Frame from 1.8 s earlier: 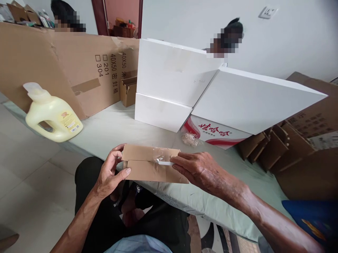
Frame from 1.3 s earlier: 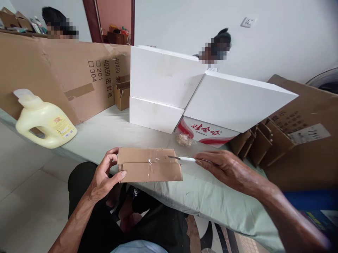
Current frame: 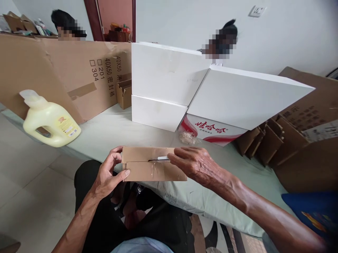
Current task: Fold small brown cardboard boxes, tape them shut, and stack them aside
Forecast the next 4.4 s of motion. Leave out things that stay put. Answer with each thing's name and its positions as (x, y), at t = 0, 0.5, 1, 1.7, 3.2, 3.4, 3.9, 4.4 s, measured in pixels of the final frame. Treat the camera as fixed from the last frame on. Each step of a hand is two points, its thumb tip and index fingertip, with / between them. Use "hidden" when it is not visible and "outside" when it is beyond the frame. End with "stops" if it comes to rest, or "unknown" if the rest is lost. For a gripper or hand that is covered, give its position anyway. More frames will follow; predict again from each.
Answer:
small brown cardboard box: (152, 164) (160, 169) (165, 162) (159, 173) (158, 191) (159, 193) (163, 194) (174, 196)
white utility knife: (165, 159) (177, 162) (207, 150) hidden (201, 182) stops
strip of clear tape: (154, 153) (154, 153) (154, 153) hidden (159, 171) (159, 171) (162, 165) (172, 165)
left hand: (129, 168)/(122, 163) (135, 175)/(136, 145) (140, 177)/(136, 149) (127, 177)/(133, 159) (159, 170)/(153, 175) (157, 170)/(150, 175) (165, 157)/(158, 164) (172, 162)/(169, 170)
right hand: (180, 155)/(176, 164) (188, 161)/(184, 167) (203, 155)/(200, 156) (181, 175)/(181, 164) (181, 177)/(175, 172) (183, 178)/(177, 170) (177, 179)/(178, 167) (202, 192)/(184, 167)

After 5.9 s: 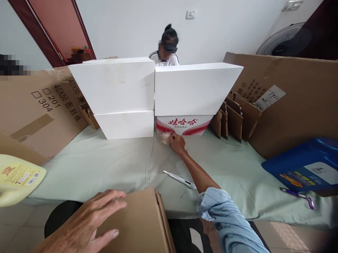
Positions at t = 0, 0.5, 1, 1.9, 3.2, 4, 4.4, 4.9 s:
small brown cardboard box: (138, 223) hidden hidden (121, 192) (118, 204) (126, 206) (127, 206) (131, 196)
strip of clear tape: hidden hidden hidden hidden (139, 171) (138, 171) (143, 176) (169, 137)
right hand: (168, 136)/(170, 137) (171, 137)/(169, 137) (176, 139)/(172, 139) (140, 200)/(140, 181) (140, 195)/(137, 194) (147, 183)/(145, 170) (146, 175)/(150, 183) (172, 136)/(170, 139)

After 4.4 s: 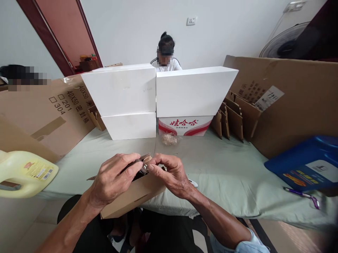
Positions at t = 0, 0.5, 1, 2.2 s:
small brown cardboard box: (132, 191) (135, 184) (134, 188) (127, 190)
strip of clear tape: (145, 167) (171, 137) hidden hidden
left hand: (135, 164)/(142, 164) (118, 174)/(125, 174) (108, 189)/(122, 179) (97, 207)/(97, 197)
right hand: (148, 165)/(152, 173) (174, 137)/(172, 139) (165, 140)/(166, 141) unknown

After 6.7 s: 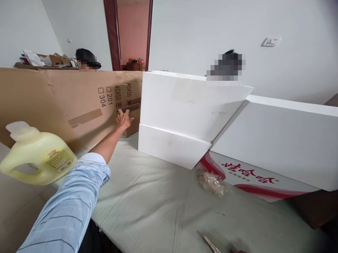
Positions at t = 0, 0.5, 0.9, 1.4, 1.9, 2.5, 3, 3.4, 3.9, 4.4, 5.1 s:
small brown cardboard box: (133, 121) (126, 125) (96, 169) (152, 238) (157, 247) outside outside (166, 245) (164, 239) outside outside
white utility knife: (212, 245) (212, 245) (212, 245) (212, 245) (212, 245) hidden hidden hidden outside outside outside
left hand: (133, 118)/(129, 113) (120, 121)/(117, 122) (68, 168)/(59, 182) (112, 237)/outside outside outside outside outside/(120, 220) outside/(111, 233) outside/(112, 249) outside

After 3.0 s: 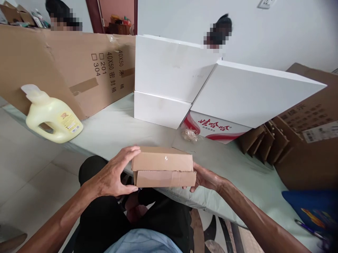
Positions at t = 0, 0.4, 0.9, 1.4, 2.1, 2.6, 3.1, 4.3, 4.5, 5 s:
small brown cardboard box: (163, 167) (160, 158) (159, 154) (161, 158) (161, 161) (161, 159) (160, 159) (158, 159) (159, 159) (157, 163)
white utility knife: hidden hidden (199, 172) (187, 157) (175, 159) (174, 154) (172, 154) hidden hidden hidden
left hand: (134, 182)/(140, 150) (138, 175)/(133, 144) (139, 167)/(128, 152) (139, 172)/(130, 157) (138, 174)/(135, 170) (137, 173)/(136, 166) (137, 171)/(136, 164) (128, 164)/(135, 155) (130, 152)/(131, 148) (161, 142)/(159, 147)
right hand: (186, 158)/(175, 170) (189, 160)/(181, 170) (202, 175)/(204, 178) (196, 160)/(190, 160) (181, 157)/(183, 162) (182, 154)/(184, 158) (185, 150)/(188, 162) (178, 161)/(178, 152) (179, 165)/(181, 164) (176, 166)/(178, 166)

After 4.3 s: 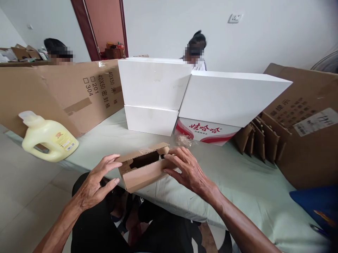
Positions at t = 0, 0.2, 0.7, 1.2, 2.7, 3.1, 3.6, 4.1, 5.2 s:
small brown cardboard box: (145, 167) (146, 167) (143, 171) (141, 172) (144, 167) (145, 165) (144, 165) (144, 168) (145, 160)
left hand: (115, 175)/(121, 165) (117, 163)/(117, 159) (145, 150)/(145, 155) (146, 150)/(139, 154) (145, 162)/(148, 168) (144, 159)/(145, 166) (140, 171)/(142, 179) (138, 158)/(136, 165) (127, 159)/(126, 147)
right hand: (164, 167)/(163, 159) (165, 171)/(166, 170) (160, 173)/(163, 172) (156, 169)/(153, 151) (157, 165)/(156, 166) (158, 160)/(156, 163) (157, 157)/(155, 160) (159, 157)/(154, 154) (185, 141)/(186, 145)

